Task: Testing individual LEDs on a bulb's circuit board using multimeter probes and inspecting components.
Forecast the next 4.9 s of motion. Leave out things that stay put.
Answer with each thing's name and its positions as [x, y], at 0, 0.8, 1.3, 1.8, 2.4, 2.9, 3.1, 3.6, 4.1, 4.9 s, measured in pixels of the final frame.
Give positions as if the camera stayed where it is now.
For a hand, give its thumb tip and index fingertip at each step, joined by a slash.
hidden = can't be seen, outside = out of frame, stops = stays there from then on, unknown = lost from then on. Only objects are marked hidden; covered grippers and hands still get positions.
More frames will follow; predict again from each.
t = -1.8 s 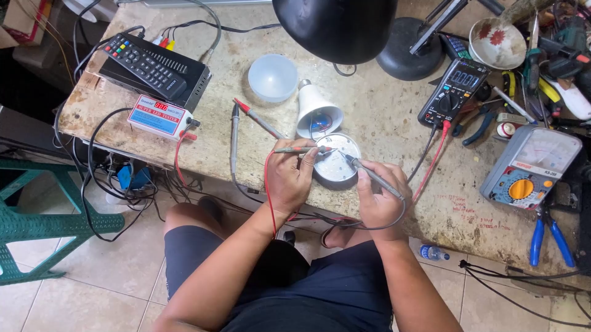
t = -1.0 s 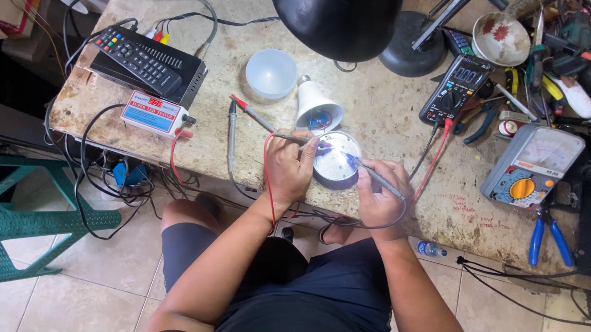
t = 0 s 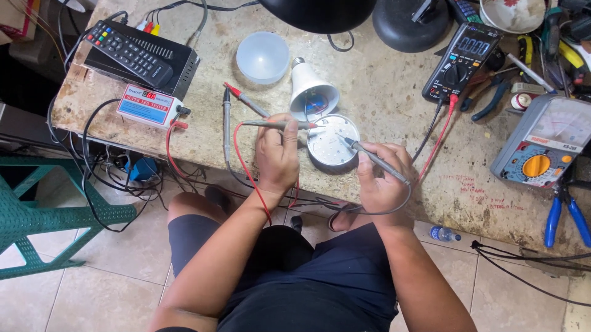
red-tipped test probe: [283, 125] [271, 132] [269, 130] [263, 135] [263, 143] [266, 144] [269, 144] [278, 138] [277, 133] [281, 135]
black-tipped test probe: [377, 160] [385, 161] [380, 157] [389, 159] [392, 153] [392, 151] [394, 152] [394, 153] [389, 155] [387, 149]
left hand: [296, 123]/[301, 127] [278, 125]/[289, 131] [274, 121]/[283, 128] [267, 128]/[275, 132] [271, 137]/[277, 139] [276, 138]/[281, 139] [281, 138]/[284, 139] [289, 132]/[290, 132] [287, 128]/[288, 127] [291, 130]/[292, 128]
right hand: [362, 153]/[364, 149] [374, 155]/[377, 148] [368, 149]/[371, 146] [379, 151]/[383, 146] [382, 145]/[389, 140] [383, 145]/[391, 141] [384, 144]/[391, 140] [383, 146]/[389, 142] [380, 147]/[386, 142] [376, 144]/[380, 137]

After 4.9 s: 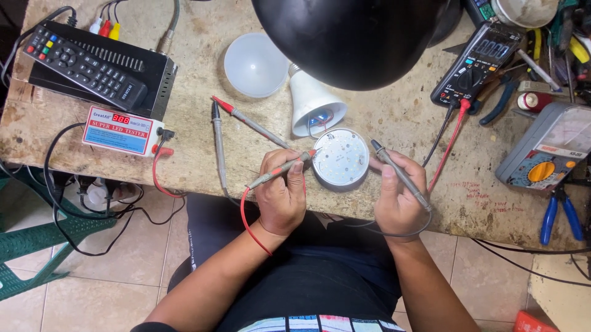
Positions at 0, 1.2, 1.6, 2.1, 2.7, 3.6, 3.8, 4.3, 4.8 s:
black-tipped test probe: [401, 174] [399, 177] [399, 181] [398, 180] [396, 180] [396, 190] [392, 190] [378, 197] [375, 196]
right hand: [389, 169]/[392, 160] [388, 172]/[393, 162] [390, 178]/[395, 168] [387, 176]/[393, 166] [386, 178]/[391, 165] [380, 179]/[382, 174] [380, 179]/[380, 171] [364, 188]/[364, 185] [361, 188]/[361, 185]

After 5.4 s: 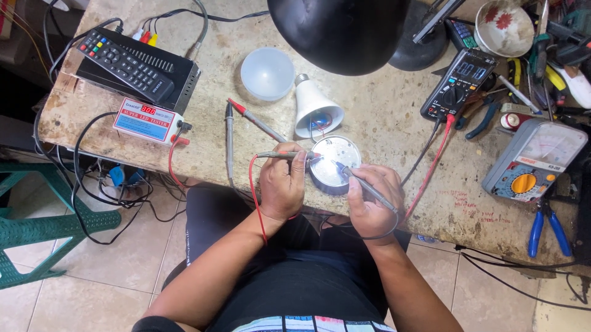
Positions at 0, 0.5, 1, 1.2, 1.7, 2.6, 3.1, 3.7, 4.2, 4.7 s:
red-tipped test probe: [291, 156] [282, 155] [285, 155] [286, 155] [286, 154] [296, 191] [271, 199] [252, 178] [254, 160] [251, 171]
black-tipped test probe: [367, 186] [380, 182] [380, 179] [380, 178] [379, 178] [347, 178] [312, 180] [277, 152] [276, 139] [274, 146]
white magnifying glass: [578, 87] [578, 87] [578, 87] [578, 87] [578, 87] [578, 87] [578, 87] [567, 82] [545, 82] [509, 83]
left hand: [303, 153]/[304, 156] [291, 150]/[294, 150] [294, 149]/[296, 148] [295, 149]/[298, 149] [297, 150]/[298, 149] [320, 196]/[315, 193] [293, 206]/[289, 204] [275, 179]/[266, 178] [284, 151]/[271, 161] [280, 158]/[268, 173]
right hand: [353, 177]/[353, 175] [370, 175]/[370, 170] [369, 173]/[371, 168] [370, 172]/[371, 167] [370, 172]/[373, 165] [345, 185]/[349, 156] [315, 205]/[310, 165] [557, 89]/[580, 73] unknown

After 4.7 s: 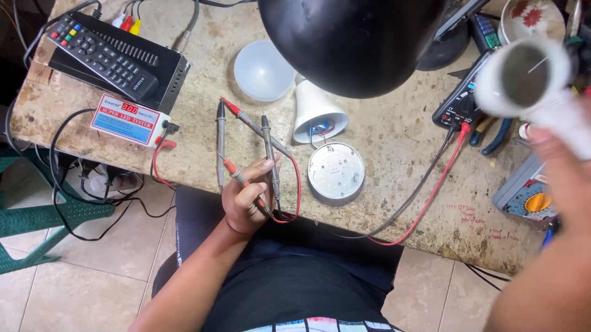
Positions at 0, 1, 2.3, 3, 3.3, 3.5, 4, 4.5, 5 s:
white magnifying glass: [540, 97] [356, 187] [352, 191] [352, 188] [351, 189] [348, 192] [348, 191] [350, 190] [354, 184]
left hand: [277, 170]/[264, 187] [275, 170]/[265, 179] [266, 178]/[260, 185] [265, 167]/[261, 175] [264, 166]/[261, 174] [263, 170]/[261, 174] [269, 163]/[262, 175] stops
right hand: [535, 122]/[564, 100] [360, 199]/[379, 177] [355, 209]/[373, 185] [354, 203]/[373, 179] [354, 203]/[373, 178] [351, 204]/[368, 181] [352, 206]/[369, 181] [352, 205]/[370, 180] [356, 202]/[375, 177]

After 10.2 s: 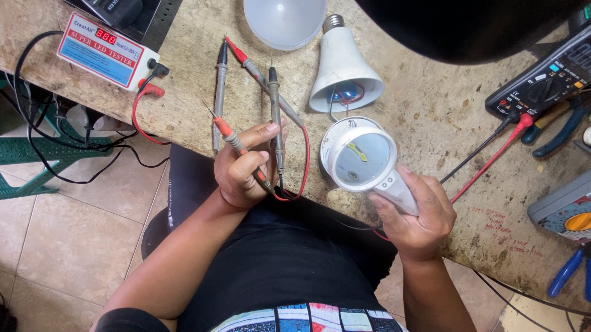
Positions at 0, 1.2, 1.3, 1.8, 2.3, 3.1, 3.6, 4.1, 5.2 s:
red-tipped test probe: [240, 150] [235, 161] [232, 160] [230, 155] [229, 156] [225, 168] [229, 161] stops
black-tipped test probe: [276, 120] [269, 133] [267, 133] [268, 131] [266, 133] [265, 142] [267, 138] stops
white magnifying glass: [376, 172] [432, 139] stops
white bulb housing: [344, 68] [344, 68] [344, 68] [335, 78] [343, 77] [333, 111] [335, 112] [344, 98] [343, 102]
translucent bulb dome: [284, 16] [284, 16] [284, 16] outside outside stops
left hand: [279, 134]/[266, 152] [277, 151]/[255, 166] [272, 151]/[251, 167] [275, 152]/[254, 167] [274, 149]/[253, 168] [271, 156]/[248, 179] [266, 161]/[249, 174] stops
right hand: [375, 196]/[404, 168] [407, 27]/[416, 14] outside/[344, 9] [332, 23]/[340, 30] [328, 13]/[351, 35] [337, 28]/[348, 60] [340, 35]/[350, 62] [353, 22]/[340, 49] [346, 26]/[339, 36]

